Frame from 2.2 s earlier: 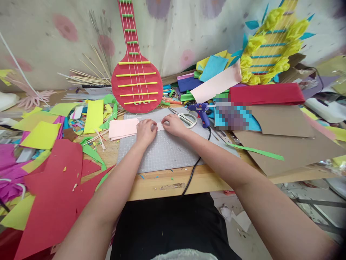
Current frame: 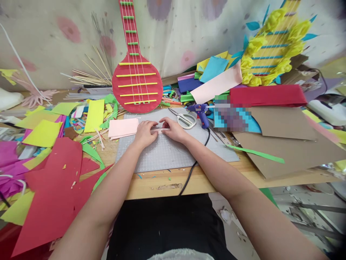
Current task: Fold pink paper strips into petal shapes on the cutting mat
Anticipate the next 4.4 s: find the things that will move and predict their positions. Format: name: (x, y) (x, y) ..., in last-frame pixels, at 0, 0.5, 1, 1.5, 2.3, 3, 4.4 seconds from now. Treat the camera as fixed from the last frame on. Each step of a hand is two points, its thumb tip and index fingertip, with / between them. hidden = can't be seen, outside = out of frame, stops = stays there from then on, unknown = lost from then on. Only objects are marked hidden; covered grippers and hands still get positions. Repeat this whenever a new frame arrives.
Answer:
narrow folded pink paper piece: (160, 130) (163, 124) stops
left hand: (156, 133)/(158, 126) (162, 128)/(156, 126) (163, 131)/(160, 130) (165, 131)/(162, 130) (167, 132)/(163, 130) (165, 135)/(163, 133) (162, 127)/(159, 131)
right hand: (163, 131)/(159, 123) (161, 124)/(165, 117) (163, 123)/(168, 117) (164, 124)/(168, 117) (160, 126)/(167, 119) (170, 118)/(173, 115) (167, 120)/(172, 117)

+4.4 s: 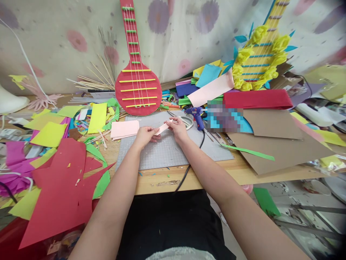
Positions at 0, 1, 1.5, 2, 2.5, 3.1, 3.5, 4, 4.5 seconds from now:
narrow folded pink paper piece: (163, 128) (162, 128) (161, 128) (154, 122) (157, 118) stops
left hand: (161, 129)/(159, 132) (156, 125)/(151, 130) (160, 134)/(156, 131) (153, 127)/(147, 124) (150, 121)/(144, 113) (128, 136)/(126, 134) (131, 135)/(127, 134) (130, 131)/(126, 133) (129, 130)/(124, 130)
right hand: (166, 121)/(170, 119) (168, 120)/(173, 118) (169, 119)/(174, 118) (175, 115)/(176, 116) (175, 118)/(176, 118) (172, 121)/(173, 120) stops

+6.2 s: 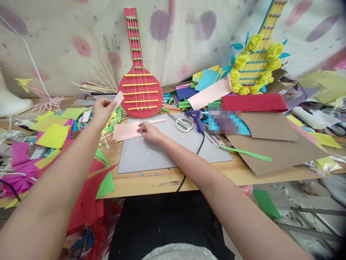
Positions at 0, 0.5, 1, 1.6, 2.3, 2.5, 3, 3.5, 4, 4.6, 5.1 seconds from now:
pink paper strip: (117, 100) (163, 131) (160, 133) stops
left hand: (116, 102)/(113, 104) (161, 133)/(158, 134) (151, 136)/(150, 137) (150, 131)/(146, 136) (149, 133)/(146, 137) (149, 134)/(146, 137) (149, 134)/(147, 131) (150, 135)/(154, 132) (158, 133)/(156, 133) (159, 136)/(155, 132) (160, 136)/(155, 133)
right hand: (144, 133)/(138, 128) (168, 130)/(163, 127) (170, 134)/(168, 129) (170, 131)/(170, 124) (170, 131)/(169, 128) (169, 130)/(167, 129) (168, 130)/(167, 130) (168, 130)/(167, 130) (162, 132)/(168, 131) (167, 134)/(168, 130) (166, 131)/(162, 129)

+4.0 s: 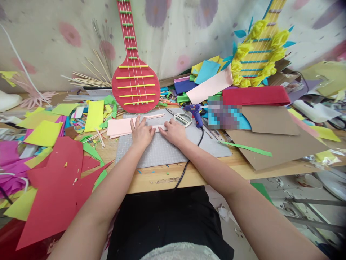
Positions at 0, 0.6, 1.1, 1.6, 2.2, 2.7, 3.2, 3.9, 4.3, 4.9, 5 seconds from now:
left hand: (155, 129)/(153, 128) (157, 132)/(152, 128) (158, 132)/(153, 129) (143, 133)/(150, 126) (148, 131)/(148, 122) (151, 127)/(151, 120) (153, 129)/(153, 124) (157, 130)/(156, 128) (154, 131)/(156, 127) (153, 130)/(156, 125) (152, 127)/(155, 123)
right hand: (160, 128)/(166, 127) (164, 130)/(166, 126) (164, 127)/(159, 124) (162, 128)/(159, 127) (162, 130)/(157, 124) (161, 128)/(157, 124) (161, 129)/(158, 129) (160, 130)/(160, 131) (161, 130)/(160, 131) (160, 126)/(159, 127) (161, 124)/(158, 122)

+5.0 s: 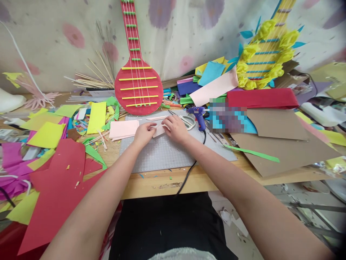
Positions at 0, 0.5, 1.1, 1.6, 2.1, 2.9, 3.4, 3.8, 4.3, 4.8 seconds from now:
pink paper strip: (159, 130) (160, 129) (158, 127) (158, 125) (157, 123) stops
left hand: (155, 129)/(157, 125) (159, 130)/(160, 124) (153, 127)/(154, 118) (153, 127)/(159, 118) (153, 132)/(154, 131) (152, 133)/(153, 132) (152, 133)/(154, 132) (152, 132)/(153, 132) (155, 132)/(154, 132) (155, 132)/(157, 131)
right hand: (164, 126)/(161, 124) (167, 125)/(162, 121) (164, 128)/(158, 122) (162, 128)/(158, 126) (161, 134)/(160, 134) (159, 130)/(162, 131) (160, 129)/(163, 130) (159, 129)/(162, 128) stops

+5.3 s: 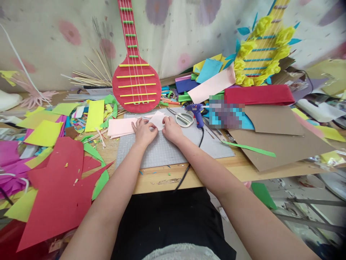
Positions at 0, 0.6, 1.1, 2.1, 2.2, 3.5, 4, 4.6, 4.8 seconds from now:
left hand: (156, 129)/(156, 129) (150, 131)/(155, 128) (147, 127)/(153, 121) (154, 131)/(159, 125) (156, 131)/(160, 129) (156, 130)/(154, 131) (156, 130)/(154, 131) (155, 129)/(154, 130) (156, 130)/(156, 128)
right hand: (165, 127)/(163, 123) (162, 128)/(162, 123) (165, 124)/(164, 121) (163, 124)/(167, 116) (164, 125)/(165, 117) (161, 130)/(159, 127) stops

